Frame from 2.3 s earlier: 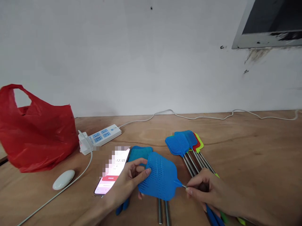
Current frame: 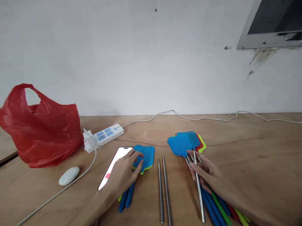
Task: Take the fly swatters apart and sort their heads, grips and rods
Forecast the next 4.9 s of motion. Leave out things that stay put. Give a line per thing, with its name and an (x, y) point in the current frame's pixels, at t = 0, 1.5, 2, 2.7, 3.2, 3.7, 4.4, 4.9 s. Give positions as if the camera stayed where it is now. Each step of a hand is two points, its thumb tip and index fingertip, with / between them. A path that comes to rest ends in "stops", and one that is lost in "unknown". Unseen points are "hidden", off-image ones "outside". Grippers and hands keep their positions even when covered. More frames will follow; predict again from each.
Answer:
steel rod: (199, 187) (161, 193) (161, 191) (177, 172) (194, 153) (184, 161) (178, 182) (166, 186)
left hand: (142, 159)/(143, 159) (146, 168)/(153, 170) (143, 164)/(148, 167) (144, 166)/(149, 168) (151, 171)/(149, 178) (152, 173)/(151, 179) (152, 175)/(151, 182) (154, 181)/(155, 184)
right hand: (189, 162)/(186, 152) (187, 192)/(179, 194) outside unknown

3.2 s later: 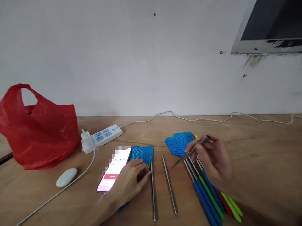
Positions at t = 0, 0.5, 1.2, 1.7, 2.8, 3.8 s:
steel rod: (191, 152) (181, 161) (176, 180) (165, 185) stops
blue fly swatter head: (176, 146) (176, 146) (176, 146) (176, 146) (176, 145) (162, 161)
steel rod: (189, 170) (189, 170) (189, 170) (189, 170) (188, 167) (204, 185)
blue rubber grip: (204, 203) (204, 203) hidden hidden (203, 201) (238, 208)
left hand: (150, 171)/(148, 177) (150, 173)/(150, 179) (151, 175)/(150, 182) (152, 181)/(154, 184) (155, 191)/(170, 188) (145, 167)/(151, 152)
right hand: (197, 149)/(196, 142) (182, 157)/(179, 162) (191, 189)/(175, 189) (185, 194)/(167, 191) (190, 167)/(194, 172) (187, 173)/(184, 185)

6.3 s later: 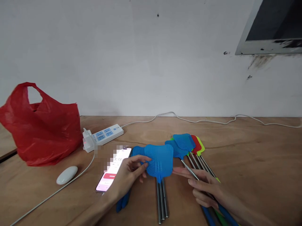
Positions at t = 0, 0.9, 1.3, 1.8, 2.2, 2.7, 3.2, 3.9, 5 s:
blue fly swatter head: (159, 161) (144, 156) stops
steel rod: (198, 180) (206, 174) (206, 169) (198, 164) (190, 165) (186, 173) (204, 163) (198, 174) (170, 185)
blue rubber grip: (227, 215) (227, 208) (222, 206) (184, 197) (161, 176) (156, 183) (155, 181) (142, 191) hidden
left hand: (150, 163)/(152, 161) (144, 162)/(146, 165) (145, 164)/(147, 168) (145, 166)/(147, 170) (157, 181)/(157, 182) (158, 186)/(155, 194) (155, 183)/(151, 190) (142, 194)/(148, 185) (157, 196)/(156, 199)
right hand: (187, 179)/(175, 170) (194, 159)/(188, 172) (197, 154)/(195, 173) (195, 156)/(192, 165) (193, 160)/(184, 162) (186, 171)/(182, 172) (212, 152)/(212, 156) (204, 158)/(204, 162) (184, 179)/(177, 179)

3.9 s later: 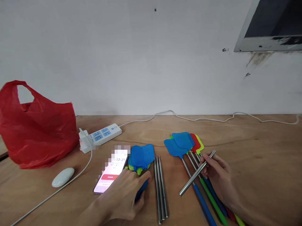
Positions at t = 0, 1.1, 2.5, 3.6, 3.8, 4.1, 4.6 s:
steel rod: (197, 173) (169, 185) (175, 182) (175, 188) (171, 185) (191, 185) (171, 195)
blue rubber grip: (141, 191) hidden hidden hidden hidden (126, 217) (126, 217)
left hand: (141, 195)/(147, 185) (156, 196)/(155, 199) (161, 189)/(154, 200) (158, 196)/(151, 208) (162, 192)/(157, 204) (158, 171)/(148, 184) (156, 178)/(151, 186)
right hand: (204, 156)/(204, 161) (183, 179)/(177, 178) (186, 178)/(183, 177) (195, 184)/(193, 186) (189, 178)/(187, 182) (194, 149)/(196, 158) (179, 160)/(182, 164)

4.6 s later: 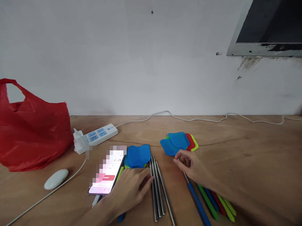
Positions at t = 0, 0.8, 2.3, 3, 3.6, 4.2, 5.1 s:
blue fly swatter head: (170, 148) (170, 148) (169, 148) (164, 147) (165, 142) (165, 131) (175, 134)
steel rod with blue grip: (190, 185) (190, 185) (189, 186) (191, 185) (192, 183) (193, 172) (196, 176)
left hand: (152, 177)/(147, 186) (160, 206)/(167, 186) (141, 194)/(162, 174) (144, 191)/(164, 178) (146, 190)/(163, 178) (149, 185)/(160, 179) (149, 183)/(160, 179)
right hand: (174, 159)/(177, 163) (179, 163)/(187, 174) (182, 173)/(189, 178) (181, 173)/(189, 178) (180, 168)/(188, 175) (181, 156)/(181, 157) (183, 152)/(181, 161)

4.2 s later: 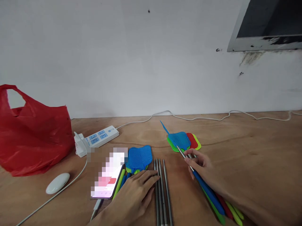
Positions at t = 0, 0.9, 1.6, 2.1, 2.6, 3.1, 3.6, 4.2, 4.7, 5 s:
blue fly swatter head: (167, 131) (177, 135) (184, 135) (162, 151) (155, 171) (155, 173) (152, 173) (156, 163) (137, 156) (139, 157)
steel rod with blue grip: (197, 176) (201, 181) (195, 182) (211, 192) (214, 210) (213, 215) (207, 194) (206, 200) (207, 197) (208, 197)
left hand: (151, 188)/(163, 181) (152, 186)/(163, 181) (153, 181)/(156, 185) (145, 168)/(143, 150) (147, 168)/(143, 177) (149, 164)/(145, 173) (148, 162)/(145, 173) (149, 165)/(146, 154) (128, 148)/(129, 148) (131, 154)/(132, 152)
right hand: (184, 157)/(184, 158) (185, 153)/(184, 162) (186, 155)/(187, 165) (182, 163)/(180, 176) (175, 181)/(179, 198) (174, 187)/(182, 195) (180, 167)/(175, 168) (177, 178)/(167, 169) (181, 165)/(172, 168) (180, 166)/(173, 171)

